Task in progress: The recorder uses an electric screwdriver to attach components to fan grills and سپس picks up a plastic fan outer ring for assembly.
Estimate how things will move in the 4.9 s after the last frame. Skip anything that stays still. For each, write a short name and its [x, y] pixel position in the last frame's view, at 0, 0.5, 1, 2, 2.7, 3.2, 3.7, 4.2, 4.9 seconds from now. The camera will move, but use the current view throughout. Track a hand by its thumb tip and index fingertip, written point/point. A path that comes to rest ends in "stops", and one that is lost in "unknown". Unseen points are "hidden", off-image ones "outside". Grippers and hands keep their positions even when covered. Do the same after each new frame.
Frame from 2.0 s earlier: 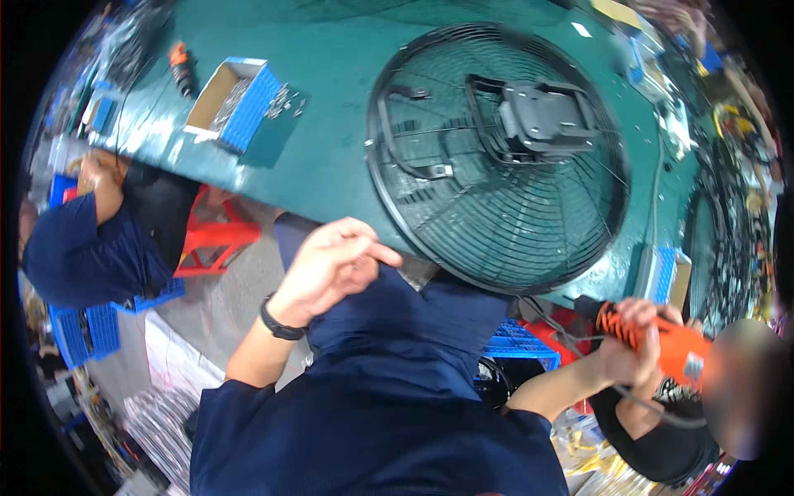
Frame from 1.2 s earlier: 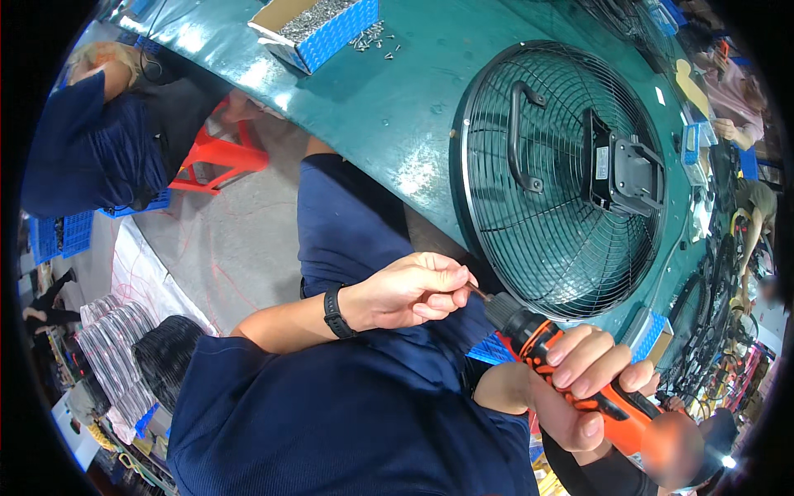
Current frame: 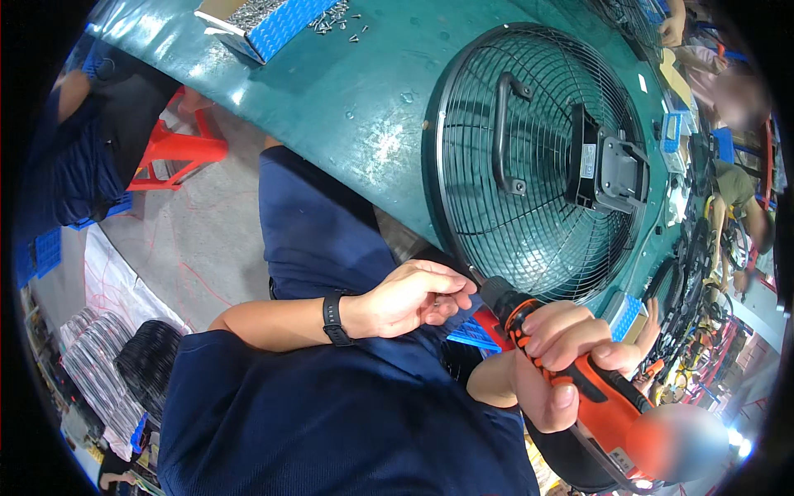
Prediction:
orange electric screwdriver with gray cord: [581, 382] [591, 364] [588, 309] [604, 372] [612, 360] [609, 361] [613, 374] [585, 413] [570, 402]
black fan grill with rim, handle and bracket: [540, 167] [540, 167] [540, 167] [540, 167] [545, 171] [508, 121] [526, 136] stops
small silver screw: hidden hidden hidden hidden hidden hidden hidden [471, 291] [453, 277]
left hand: [459, 278]/[468, 290] [448, 278]/[465, 281] [299, 96]/[336, 79] outside [481, 169]/[483, 153] [460, 1]/[474, 4] [440, 198]/[447, 201] [463, 279]/[465, 290] [447, 264]/[450, 277]
right hand: [560, 393]/[611, 354] [571, 377]/[614, 334] [596, 369]/[601, 349] [607, 358]/[622, 358] [613, 336]/[625, 340] [612, 339]/[622, 343] [617, 368]/[631, 360] [567, 452]/[610, 419] [549, 439]/[601, 407]

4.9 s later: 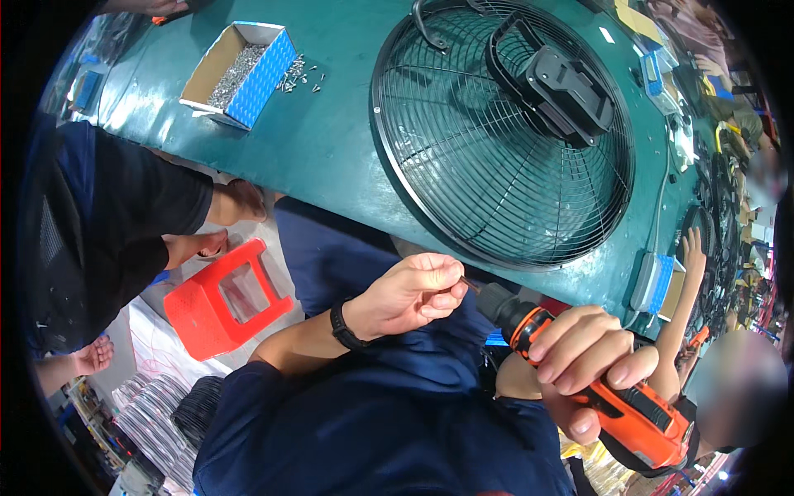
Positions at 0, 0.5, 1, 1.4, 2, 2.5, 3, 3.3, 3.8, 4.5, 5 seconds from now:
orange electric screwdriver with gray cord: [588, 376] [563, 364] [543, 354] [575, 316] [580, 310] [632, 335] [643, 318] [636, 316] [643, 336] [640, 373] [629, 404]
small silver screw: [462, 278] [464, 257] [465, 245] [462, 241] [458, 236] [454, 231] hidden hidden hidden hidden hidden
left hand: [455, 267]/[461, 279] [456, 249]/[468, 259] [459, 244]/[467, 268] [448, 272]/[471, 271] [441, 276]/[462, 269] [368, 233]/[390, 223] [223, 57]/[232, 47] [239, 55]/[237, 57] [233, 58]/[230, 60] [255, 82]/[252, 87] [526, 294]/[535, 301]
right hand: [572, 420]/[624, 375] [535, 411]/[595, 371] [506, 390]/[569, 351] [517, 344]/[576, 290] [508, 317]/[536, 274] [639, 368]/[660, 319] [638, 297]/[655, 292] [622, 285]/[645, 286] [636, 311]/[654, 308] [635, 355]/[654, 347] [625, 435]/[654, 408]

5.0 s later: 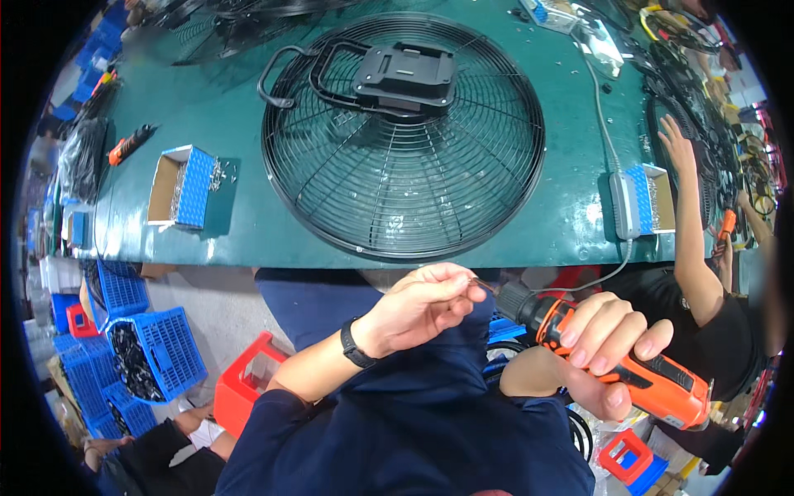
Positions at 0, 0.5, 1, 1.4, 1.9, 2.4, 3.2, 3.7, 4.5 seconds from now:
orange electric screwdriver with gray cord: [605, 355] [609, 343] [607, 341] [599, 328] [598, 320] [583, 313] [590, 256] [563, 246] [616, 165]
small silver screw: [474, 280] [485, 277] [497, 271] [502, 257] [498, 259] [498, 246] [485, 216] [476, 218] hidden
left hand: [458, 276]/[472, 280] [475, 272]/[490, 278] [490, 264]/[498, 275] [492, 251]/[505, 258] [491, 252]/[503, 265] [494, 248]/[510, 250] [495, 262]/[511, 275] [502, 313]/[515, 324] [396, 301]/[411, 305]
right hand: [615, 396]/[648, 348] [615, 388]/[649, 339] [600, 392]/[628, 348] [593, 382]/[628, 342] [602, 379]/[632, 333] [580, 362]/[615, 324] [590, 305]/[619, 249] [561, 297]/[585, 246] [620, 146]/[626, 134]

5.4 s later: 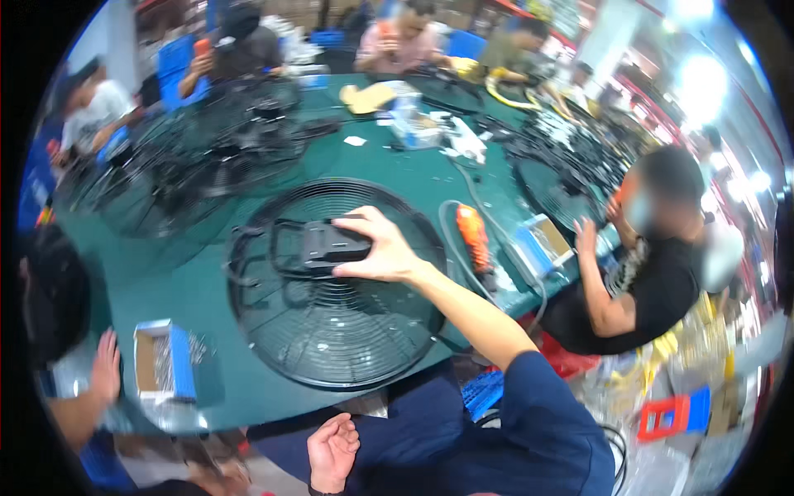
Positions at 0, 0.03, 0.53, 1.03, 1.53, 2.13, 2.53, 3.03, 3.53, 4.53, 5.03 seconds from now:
black fan grill with rim, handle and bracket: [337, 280] [327, 289] [351, 291] [350, 293] [349, 292] [356, 290] [350, 300] [391, 225] [562, 151] hidden hidden
left hand: [333, 422]/[347, 414] [333, 425]/[346, 418] [373, 410]/[386, 402] [366, 411]/[378, 405] [356, 408]/[369, 401] [362, 396]/[368, 392] [360, 400]/[360, 398] [349, 402]/[348, 397] [347, 401]/[346, 395] [335, 402]/[335, 396] [355, 407]/[349, 397]
right hand: [345, 273]/[341, 220] [342, 277]/[338, 227] [378, 249]/[374, 211] [378, 259]/[374, 215] [378, 260]/[374, 215] [387, 256]/[381, 216] [387, 280]/[386, 243] [458, 212]/[473, 183] [586, 161]/[581, 161] [597, 230]/[589, 217] [614, 430]/[611, 430]

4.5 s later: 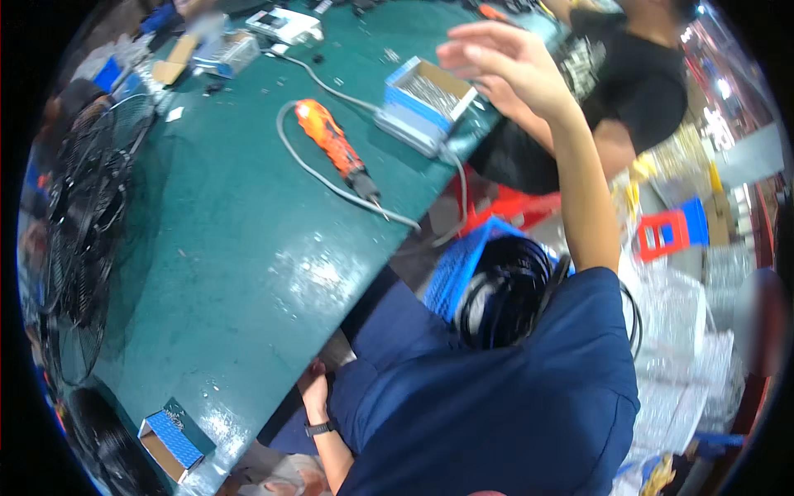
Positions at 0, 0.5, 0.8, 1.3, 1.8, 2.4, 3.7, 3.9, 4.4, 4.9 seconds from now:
black plastic outer ring: hidden hidden hidden [584, 333] [589, 340] [575, 329] [577, 318] [626, 332] [732, 334] outside
left hand: [316, 368]/[313, 361] [329, 368]/[320, 359] [328, 366]/[320, 359] [325, 363]/[318, 356] [319, 360]/[312, 354] [320, 362]/[315, 356] [321, 368]/[318, 361] [326, 365]/[321, 357] [320, 365]/[317, 359] [325, 473]/[278, 418]
right hand: [469, 51]/[451, 37] [610, 280]/[606, 277] [550, 302]/[561, 297] [614, 340]/[623, 339] [610, 338]/[620, 337] [600, 351]/[599, 351] [582, 315]/[592, 316] [644, 350]/[647, 352] unknown

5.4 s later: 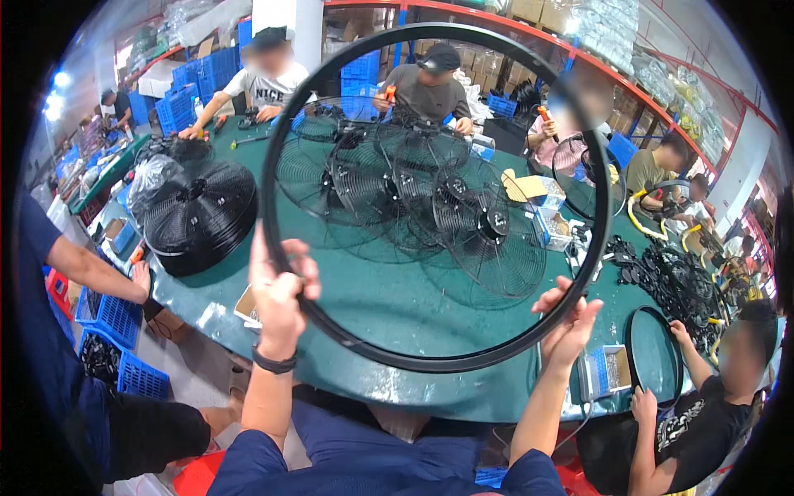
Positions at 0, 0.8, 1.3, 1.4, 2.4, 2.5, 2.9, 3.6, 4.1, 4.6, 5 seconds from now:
black plastic outer ring: [437, 196] [428, 147] [409, 158] [413, 159] [411, 155] [413, 159] [454, 207] [480, 210] [467, 207] [466, 190] [465, 198]
black wire fan grill with bracket: [489, 229] [507, 213] [624, 207] [608, 217] hidden hidden hidden hidden hidden hidden hidden
left hand: [296, 282]/[264, 220] [283, 223]/[276, 201] [269, 229]/[258, 189] [269, 228]/[259, 189] [288, 226]/[271, 178] [292, 227]/[278, 178] [331, 218]/[327, 168] [353, 205]/[347, 173] [344, 218]/[340, 167] [356, 216]/[344, 169] [344, 199]/[336, 168]
right hand: [599, 299]/[563, 280] [540, 265]/[549, 266] [631, 228]/[636, 241] [623, 219]/[631, 225] [582, 219]/[587, 212] [594, 218]/[579, 209] [582, 247]/[595, 231] [594, 256]/[611, 238] [597, 253]/[605, 233] [584, 245]/[591, 233] [583, 244]/[605, 231]

